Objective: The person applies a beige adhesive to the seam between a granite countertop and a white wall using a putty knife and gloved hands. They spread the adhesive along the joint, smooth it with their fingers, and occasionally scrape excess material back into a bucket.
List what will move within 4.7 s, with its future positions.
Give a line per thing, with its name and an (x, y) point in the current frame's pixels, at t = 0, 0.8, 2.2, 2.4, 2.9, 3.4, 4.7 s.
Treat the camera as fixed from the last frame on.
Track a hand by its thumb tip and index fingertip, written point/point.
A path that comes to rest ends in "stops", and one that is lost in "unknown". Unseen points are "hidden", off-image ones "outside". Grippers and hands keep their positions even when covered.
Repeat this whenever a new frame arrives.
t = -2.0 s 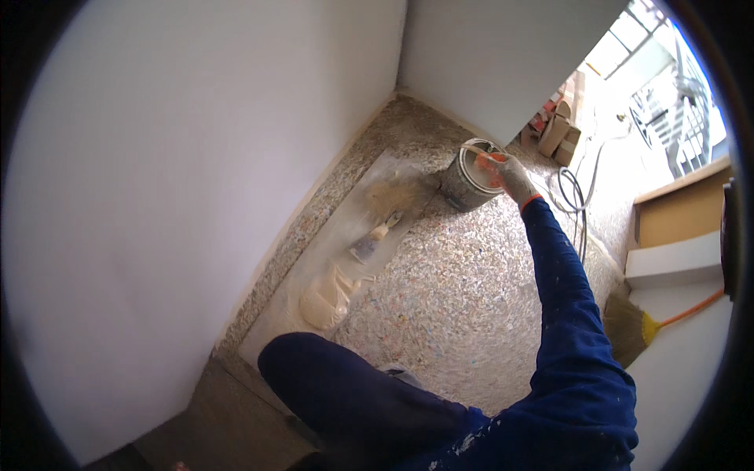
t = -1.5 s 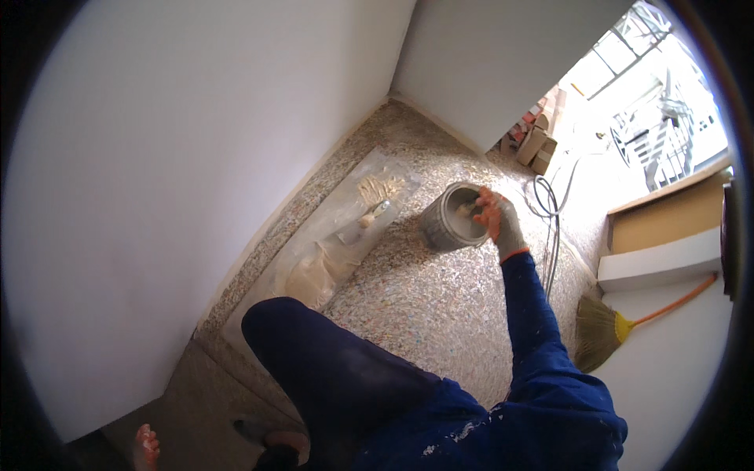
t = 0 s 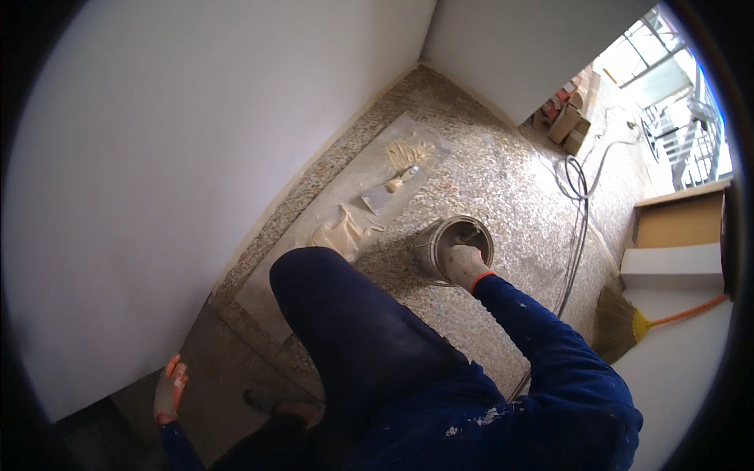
left hand: (180, 367)/(177, 355) (179, 401)/(171, 378) (213, 442)/(200, 432) (213, 443)/(200, 433) (212, 440)/(203, 429) (203, 445)/(206, 434) (214, 426)/(206, 417)
right hand: (450, 269)/(452, 265) (463, 256)/(462, 250) (365, 230)/(351, 222) (357, 227)/(349, 219) (361, 221)/(353, 211) (379, 225)/(376, 207) (363, 212)/(356, 202)

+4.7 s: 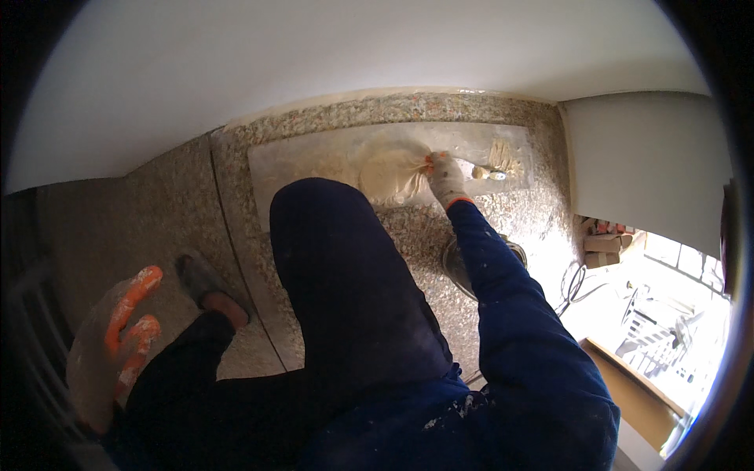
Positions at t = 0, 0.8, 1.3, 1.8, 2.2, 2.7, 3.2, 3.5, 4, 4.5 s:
small lump of beige adhesive putty: hidden (461, 159) (437, 171) (521, 238) (513, 261) (505, 282) hidden hidden hidden hidden
left hand: (153, 324)/(138, 294) (449, 135)/(449, 138) (439, 137)/(436, 145) (423, 123)/(421, 134) (443, 140)/(444, 152) (477, 181)/(470, 187) (521, 230)/(526, 243) (492, 149)/(477, 123) (298, 101)/(291, 77) (159, 191)/(155, 171)
right hand: (431, 168)/(431, 155) (474, 173)/(476, 145) (447, 159)/(435, 142) (526, 247)/(521, 219) (481, 271)/(484, 265) (508, 287)/(512, 271) (530, 262)/(529, 241) (488, 168)/(488, 142) (340, 130)/(327, 102) (175, 183)/(185, 159)

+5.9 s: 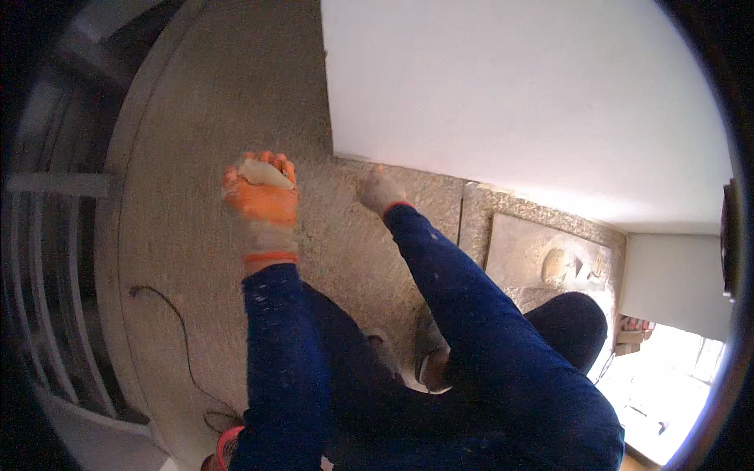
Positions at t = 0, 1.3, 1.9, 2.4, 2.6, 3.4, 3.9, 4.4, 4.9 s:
putty knife: (588, 273) (588, 273) (588, 273) (588, 273) (588, 273) (583, 279) (593, 280) (453, 241) (465, 203)
small lump of beige adhesive putty: (265, 174) (305, 181) (417, 222) (451, 206) (446, 211) (375, 214) (326, 199) (334, 220) (304, 235)
left hand: (225, 163)/(246, 151) (302, 166)/(312, 157) (415, 215)/(417, 221) (456, 210)/(448, 209) (450, 212)/(443, 214) (386, 204)/(377, 216) (335, 187)/(328, 203) (338, 208)/(342, 225) (308, 223)/(314, 240)
right hand: (363, 187)/(378, 173) (356, 222)/(357, 217) (430, 229)/(424, 209) (463, 212)/(458, 203) (459, 213)/(454, 207) (583, 288)/(589, 274) (592, 283)/(594, 276) (453, 248)/(445, 239) (458, 222)/(471, 204)

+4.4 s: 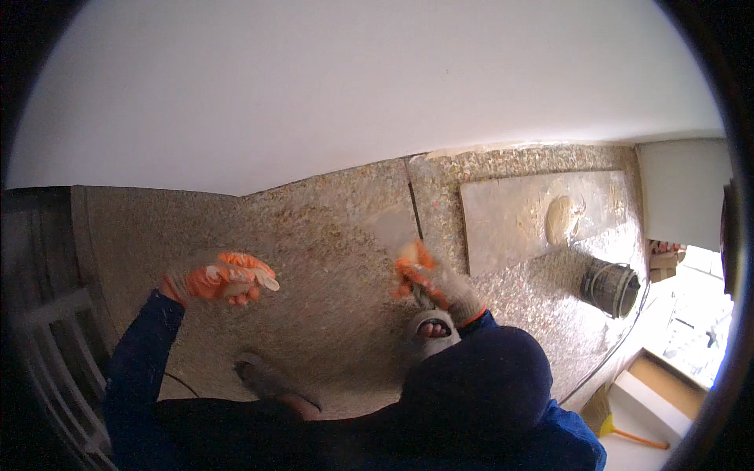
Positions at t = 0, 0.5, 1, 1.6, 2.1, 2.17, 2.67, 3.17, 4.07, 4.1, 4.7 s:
putty knife: (408, 250) (415, 189) (403, 210) (406, 216) (410, 186) (404, 189) (356, 217) (525, 290) (534, 300) stops
small lump of beige adhesive putty: (252, 284) (240, 300) (244, 296) (245, 295) (248, 294) (250, 296) (252, 297) (260, 286) (399, 206) (399, 202) (406, 170)
left hand: (245, 274)/(268, 279) (234, 292)/(257, 296) (243, 285)/(260, 289) (242, 287)/(259, 293) (250, 288)/(264, 288) (250, 289)/(263, 290) (253, 291)/(265, 292) (264, 275)/(272, 279) (410, 194)/(409, 193) (409, 191)/(407, 189) (401, 157)/(404, 158)
right hand: (410, 259)/(403, 243) (416, 213)/(426, 184) (409, 235)/(413, 204) (400, 230)/(404, 199) (401, 222)/(404, 192) (389, 234)/(386, 201) (370, 243)/(364, 217) (522, 296)/(515, 296) (412, 202)/(408, 185) (414, 197)/(408, 183) (432, 164)/(438, 156)

